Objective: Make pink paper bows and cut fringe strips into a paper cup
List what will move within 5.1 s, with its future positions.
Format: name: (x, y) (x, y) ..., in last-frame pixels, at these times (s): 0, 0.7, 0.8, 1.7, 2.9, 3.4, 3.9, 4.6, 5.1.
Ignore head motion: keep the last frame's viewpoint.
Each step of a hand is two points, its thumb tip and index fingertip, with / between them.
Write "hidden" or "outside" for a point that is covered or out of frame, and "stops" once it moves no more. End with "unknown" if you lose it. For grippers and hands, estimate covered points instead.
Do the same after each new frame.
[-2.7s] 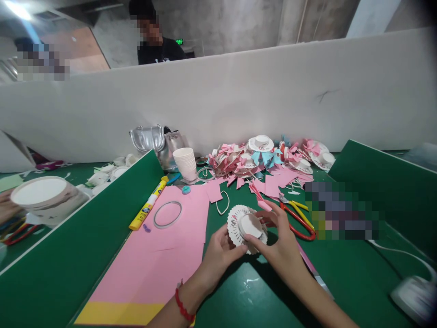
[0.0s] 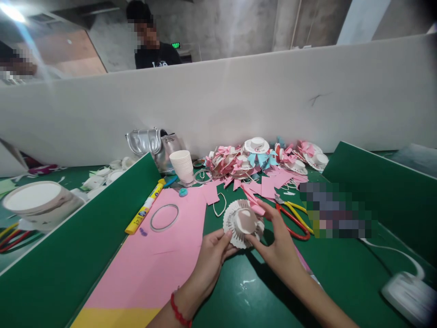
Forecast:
white fringed paper cup hat: (243, 223) (242, 229) (241, 230) (240, 227) (238, 228) (237, 229) (237, 230) (241, 226) (248, 229)
pink paper bow: (254, 203) (239, 244) (238, 245) (238, 245) (238, 242) (237, 242) (238, 242) (235, 241) (239, 238)
left hand: (234, 230)/(242, 232) (234, 231)/(241, 234) (232, 228)/(239, 234) (244, 240)/(242, 227) (248, 243)/(238, 230) (246, 244)/(238, 230) (245, 244)/(238, 229) stops
right hand: (253, 230)/(257, 204) (252, 239)/(248, 246) (251, 240)/(246, 247) (252, 238)/(249, 248) (251, 237)/(247, 244) (249, 236)/(246, 242) (249, 236)/(246, 237) (244, 238)/(248, 244) (248, 241)/(252, 248)

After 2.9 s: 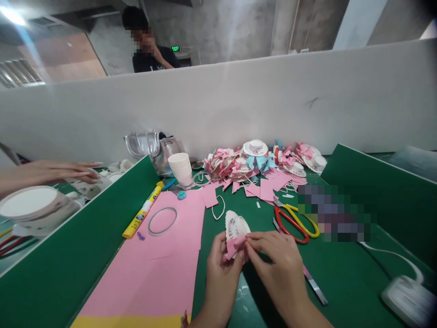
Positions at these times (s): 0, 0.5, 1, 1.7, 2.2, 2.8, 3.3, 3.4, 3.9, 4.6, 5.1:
white fringed paper cup hat: (237, 232) (236, 233) (235, 234) (239, 230) (247, 233) (239, 230) (231, 244) (232, 223) (226, 155) (230, 155) (230, 155)
pink paper bow: (236, 246) (236, 247) (236, 246) (234, 245) (238, 242) (233, 241) (217, 235) (222, 216) (216, 151) (222, 150) (222, 150)
left hand: (246, 248)/(236, 234) (244, 249)/(236, 235) (244, 248)/(236, 233) (239, 245)/(243, 241) (241, 247)/(246, 242) (233, 239)/(235, 248) (219, 232)/(223, 232) (214, 231)/(221, 230) (216, 236)/(221, 238) (200, 200)/(206, 200) (185, 165)/(184, 159)
right hand: (249, 241)/(245, 248) (248, 241)/(245, 247) (248, 241)/(244, 241) (243, 242)/(246, 249) (247, 245)/(250, 253) (247, 239)/(247, 246) (239, 247)/(237, 237) (238, 232)/(237, 223) (230, 154)/(229, 148) (256, 218)/(253, 215) (266, 242)/(261, 242)

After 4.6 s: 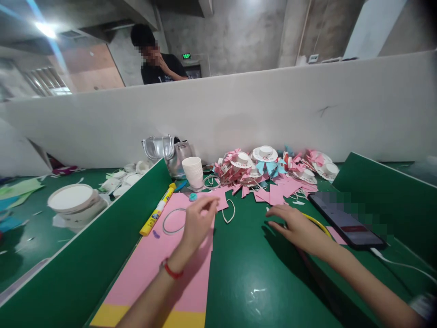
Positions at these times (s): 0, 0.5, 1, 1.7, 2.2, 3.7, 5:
printed white paper cup: (192, 165) (195, 164) (194, 160) (229, 182) (253, 236) (255, 249) (249, 254)
left hand: (218, 202)/(223, 201) (201, 168)/(199, 162) (194, 157)/(193, 158) (224, 186)/(221, 191) (258, 241)/(252, 228) (263, 264)/(260, 234) (248, 235)/(252, 234)
right hand: (270, 221)/(266, 218) (281, 245)/(276, 245) (280, 244)/(275, 244) (275, 244)/(271, 222) (261, 242)/(252, 233) (265, 251)/(264, 264) (269, 253)/(271, 263)

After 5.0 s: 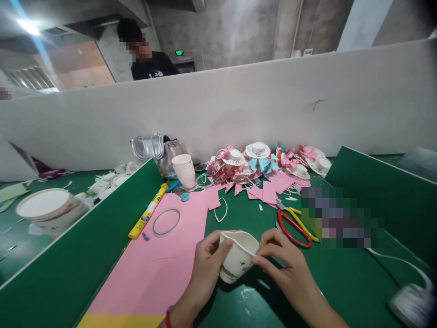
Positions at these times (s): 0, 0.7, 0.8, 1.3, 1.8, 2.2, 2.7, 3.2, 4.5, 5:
printed white paper cup: (237, 256) (230, 262) (230, 263) (232, 263) (233, 264) (241, 270) (249, 278) (255, 277) (231, 250) (224, 245)
red and yellow scissors: (292, 220) (292, 220) (292, 220) (292, 220) (292, 220) (292, 220) (292, 220) (292, 220) (298, 210) (291, 228)
left hand: (233, 238)/(238, 236) (225, 235)/(230, 242) (225, 234)/(229, 242) (237, 245)/(235, 256) (238, 247)/(235, 256) (253, 262)/(246, 264) (264, 279)/(255, 274) (266, 289)/(257, 267) (241, 249)/(236, 243) (232, 242)/(229, 235)
right hand: (254, 255)/(256, 267) (248, 261)/(260, 275) (249, 260)/(260, 274) (251, 258)/(262, 267) (252, 256)/(262, 259) (254, 256)/(263, 276) (252, 253)/(261, 273) (253, 246)/(259, 267) (299, 218)/(304, 209) (277, 230)/(278, 214)

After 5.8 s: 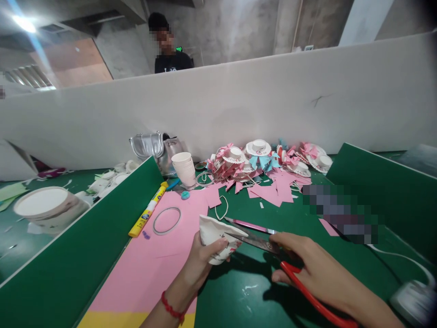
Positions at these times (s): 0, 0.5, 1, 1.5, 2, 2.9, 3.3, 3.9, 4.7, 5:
printed white paper cup: (221, 240) (223, 242) (224, 241) (228, 248) (232, 251) (239, 256) (240, 258) stops
red and yellow scissors: (285, 260) (286, 264) (285, 264) (282, 263) (280, 264) (279, 268) (277, 268) stops
left hand: (230, 238)/(231, 233) (232, 241)/(236, 238) (229, 236)/(230, 228) (233, 238)/(234, 235) (236, 241)/(238, 233) (243, 249)/(245, 243) (246, 251)/(247, 246) (250, 255)/(250, 249) stops
right hand: (273, 273)/(267, 248) (269, 280)/(276, 266) (269, 279)/(285, 274) (268, 282)/(282, 274) (266, 282)/(285, 278) (265, 277)/(284, 278) (264, 277)/(282, 280) (261, 275)/(277, 280) (259, 271)/(275, 281) (259, 270)/(276, 283)

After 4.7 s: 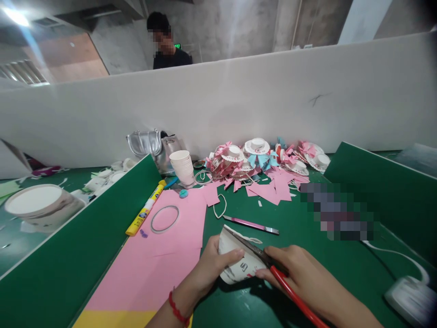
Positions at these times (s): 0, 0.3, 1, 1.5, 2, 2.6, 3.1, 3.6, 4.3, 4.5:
printed white paper cup: (240, 257) (240, 257) (240, 260) (239, 259) (234, 249) (234, 251) (233, 249) (240, 248) (236, 252) (237, 250)
red and yellow scissors: (273, 266) (273, 268) (281, 268) (287, 222) (277, 211) stops
thin white cup rim strip: (251, 240) (250, 240) (254, 240) (253, 234) (252, 220) hidden hidden hidden hidden hidden
left hand: (247, 253)/(248, 247) (246, 253)/(247, 244) (248, 260)/(245, 250) (244, 255)/(241, 245) (233, 235)/(237, 233) (234, 239)/(237, 235) (232, 238)/(237, 230) (243, 260)/(236, 236) (245, 255)/(244, 246) (244, 258)/(241, 239)
right hand: (257, 269)/(273, 279) (257, 268)/(274, 281) (266, 268)/(280, 277) (280, 226)/(282, 221) (253, 222)/(254, 217) (261, 207)/(257, 207) (249, 263)/(248, 267) (250, 243)/(252, 258) (258, 252)/(251, 258) (256, 250)/(251, 257)

